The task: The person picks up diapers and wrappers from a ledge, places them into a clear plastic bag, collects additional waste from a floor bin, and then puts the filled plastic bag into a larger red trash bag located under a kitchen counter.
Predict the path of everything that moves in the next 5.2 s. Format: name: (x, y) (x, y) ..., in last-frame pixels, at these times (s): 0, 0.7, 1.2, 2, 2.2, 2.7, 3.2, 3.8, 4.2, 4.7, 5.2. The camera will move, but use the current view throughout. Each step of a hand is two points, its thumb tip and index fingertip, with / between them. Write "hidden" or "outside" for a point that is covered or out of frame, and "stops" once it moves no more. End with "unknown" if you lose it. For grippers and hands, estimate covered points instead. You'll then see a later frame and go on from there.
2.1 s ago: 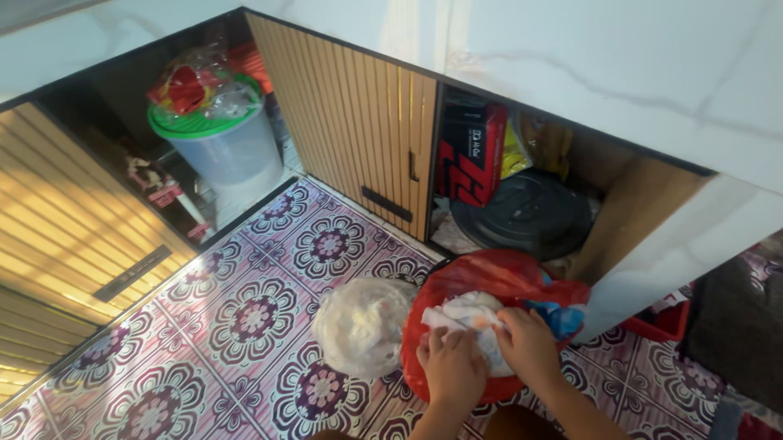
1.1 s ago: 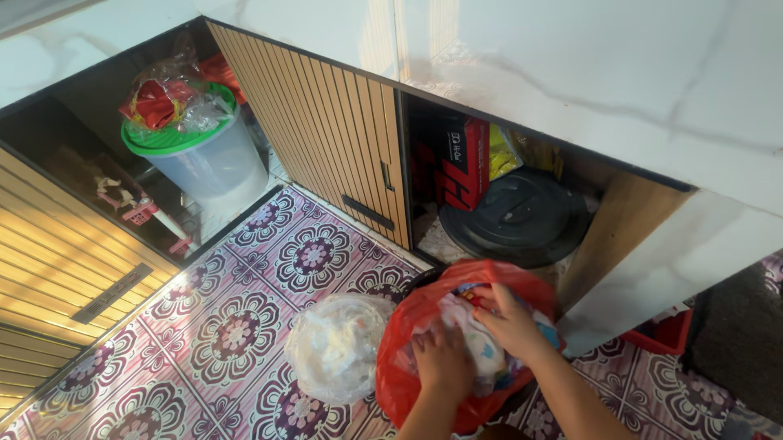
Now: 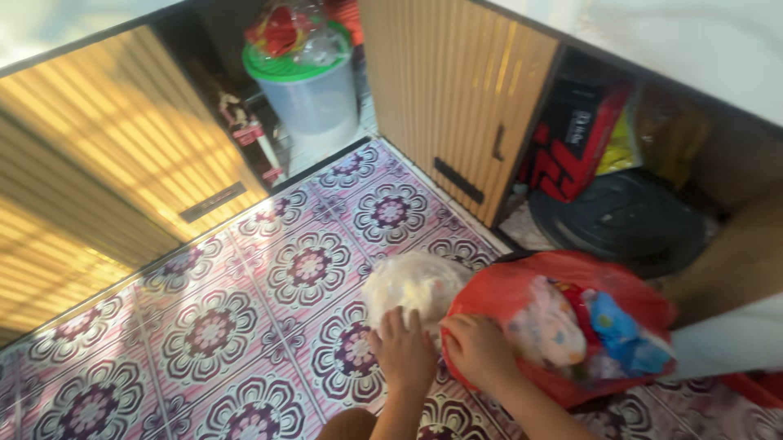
knotted clear plastic bag of waste: (416, 291) (400, 293) (497, 282) (585, 301) (595, 313) (597, 325) (589, 321) (588, 292) (582, 284) (578, 282) (578, 304)
left hand: (426, 334)/(414, 314) (406, 354)/(381, 312) (467, 324)/(465, 299) (591, 355)/(586, 314) (572, 340)/(569, 316) (556, 342)/(572, 312) (539, 306)/(544, 286) (561, 308)/(567, 278) (540, 314)/(546, 287) (537, 305)/(543, 273) (471, 341)/(454, 305)
right hand: (448, 334)/(447, 321) (418, 295)/(418, 294) (535, 299)/(532, 276) (594, 330)/(586, 308) (600, 335)/(600, 298) (647, 283)/(643, 275) (624, 315)/(630, 293) (589, 306)/(591, 300) (581, 302)/(587, 288) (563, 311)/(567, 290) (484, 336)/(483, 322)

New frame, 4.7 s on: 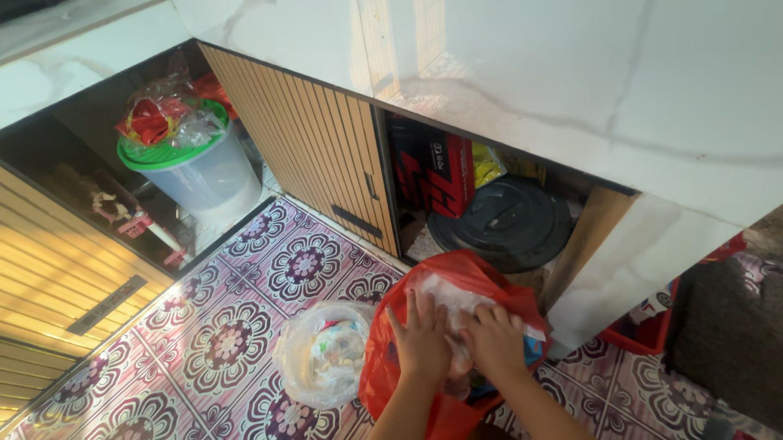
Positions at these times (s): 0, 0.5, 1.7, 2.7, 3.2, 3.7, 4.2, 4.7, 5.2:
knotted clear plastic bag of waste: (458, 308) (458, 338) stops
rolled white diaper with green print: (335, 348) (335, 348) (337, 360) (438, 327) (455, 359) (426, 330) (421, 312) (427, 329) (422, 338)
left hand: (440, 337)/(440, 303) (385, 392)/(362, 361) outside/(296, 409) (393, 405)/(395, 389) (416, 429)/(405, 379) (418, 407)/(384, 355) (396, 413)/(397, 396) (405, 423)/(405, 399) (399, 408)/(364, 356)
right hand: (461, 336)/(459, 315) (386, 386)/(383, 373) (345, 387)/(344, 379) (453, 331)/(449, 313) (484, 364)/(479, 346) (454, 348)/(451, 329) (390, 363)/(382, 343) (435, 396)/(409, 377) (404, 404)/(393, 373)

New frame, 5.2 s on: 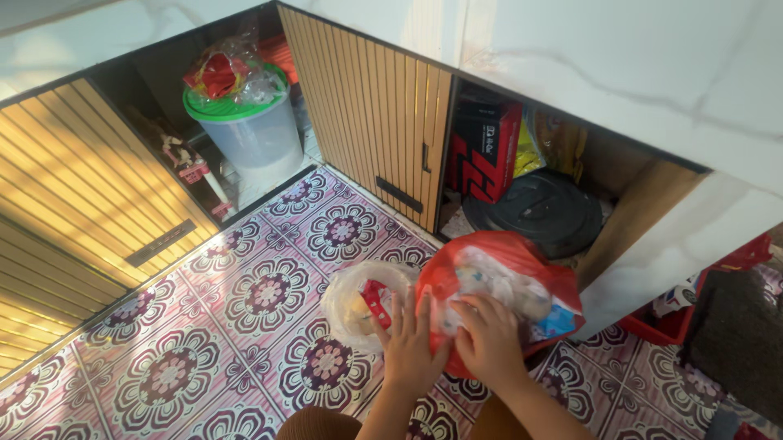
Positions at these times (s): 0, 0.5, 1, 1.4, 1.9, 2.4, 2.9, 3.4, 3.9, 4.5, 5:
red and white wrapper: (377, 302) (377, 302) (377, 302) (377, 302) (342, 301) (337, 303) (360, 302) (492, 260) (501, 282) (494, 276) (485, 275)
left hand: (450, 340)/(423, 291) (372, 347)/(360, 307) (357, 345)/(343, 310) (343, 345)/(331, 312) (340, 344)/(325, 340) (334, 346)/(320, 343) (339, 329)/(330, 302) (441, 313)/(440, 289) (479, 289)/(486, 277) (474, 290)/(480, 277) (478, 294)/(472, 278)
right hand: (460, 332)/(454, 304) (387, 328)/(383, 307) (374, 313)/(383, 289) (371, 324)/(378, 302) (341, 334)/(352, 290) (338, 324)/(357, 285) (373, 299)/(377, 293) (507, 283)/(509, 276) (516, 318)/(512, 295) (491, 311)/(492, 285) (487, 324)/(480, 289)

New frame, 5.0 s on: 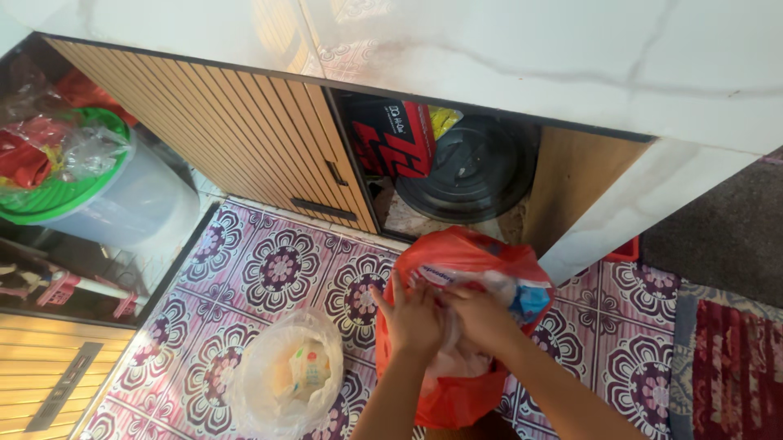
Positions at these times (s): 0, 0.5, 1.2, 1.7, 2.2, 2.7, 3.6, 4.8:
red and white wrapper: (440, 284) (460, 290) (460, 290) (460, 290) (460, 290) (460, 290) hidden hidden
soiled diaper with colored dots: (307, 368) (307, 368) (305, 369) (318, 356) (291, 373) (297, 371) (433, 324) (456, 298)
left hand: (441, 307)/(428, 288) (372, 356)/(361, 325) (288, 428)/(279, 421) (288, 426)/(277, 422) (287, 423)/(274, 417) (288, 421)/(267, 403) (421, 332)/(414, 292) (442, 324)/(433, 288)
right hand: (461, 333)/(441, 296) (379, 357)/(371, 342) (306, 406)/(297, 373) (309, 396)/(293, 390) (292, 384)/(285, 377) (307, 378)/(297, 364) (432, 332)/(425, 314) (462, 318)/(450, 292)

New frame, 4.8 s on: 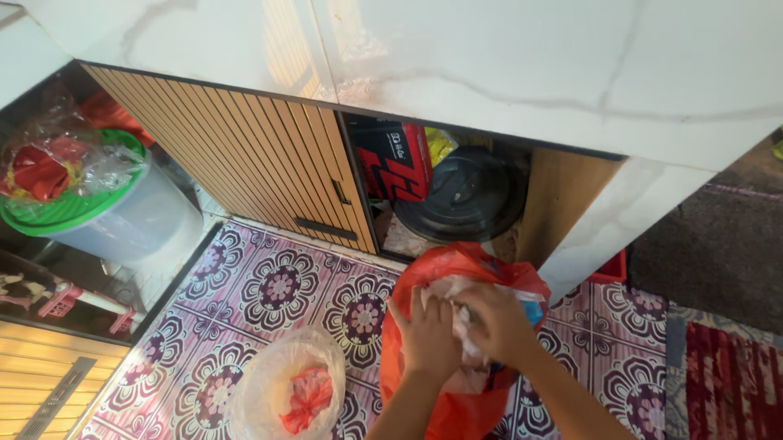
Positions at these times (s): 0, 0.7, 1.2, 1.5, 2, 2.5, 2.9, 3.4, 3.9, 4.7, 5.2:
soiled diaper with colored dots: (462, 313) (468, 323) (441, 308) (459, 315) stops
crumpled pinkish-red plastic bundle: (307, 397) (307, 397) (307, 397) (307, 397) (312, 402) (322, 399) (324, 402) (335, 401) (326, 384) (464, 330) (478, 343)
left hand: (449, 338)/(440, 304) (462, 326)/(460, 304) (458, 355)/(451, 314) (377, 378)/(362, 348) (298, 431)/(273, 410) (303, 428)/(274, 407) (302, 427)/(275, 407) (303, 425)/(277, 404) (303, 418)/(276, 397) (460, 358)/(442, 318) (465, 360)/(454, 335)
right hand: (469, 331)/(458, 305) (494, 289)/(493, 281) (456, 316)/(460, 289) (387, 361)/(382, 340) (318, 401)/(303, 376) (323, 416)/(309, 393) (321, 415)/(305, 383) (321, 395)/(318, 388) (331, 373)/(319, 360) (476, 321)/(476, 288) (483, 335)/(473, 308)

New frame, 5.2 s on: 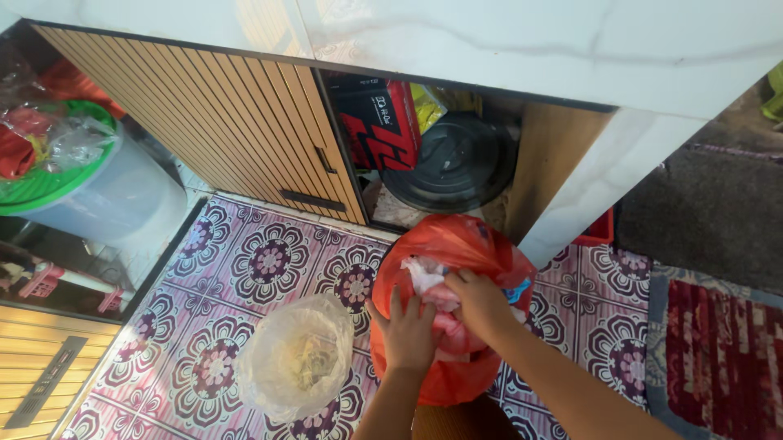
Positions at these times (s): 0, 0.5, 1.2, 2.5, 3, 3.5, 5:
large red trash bag: (450, 308) (450, 308) (456, 295) (466, 304) stops
crumpled pinkish-red plastic bundle: (453, 315) (459, 311) (456, 309) (472, 328) stops
left hand: (440, 332)/(429, 309) (457, 388)/(449, 350) (456, 360)/(458, 350) (373, 377)/(356, 352) (286, 424)/(259, 391) (290, 421)/(268, 388) (295, 411)/(278, 379)
right hand: (457, 307)/(447, 281) (476, 328)/(476, 279) (472, 330)/(470, 294) (392, 352)/(386, 335) (332, 369)/(322, 353) (325, 351)/(326, 354) (340, 327)/(326, 336)

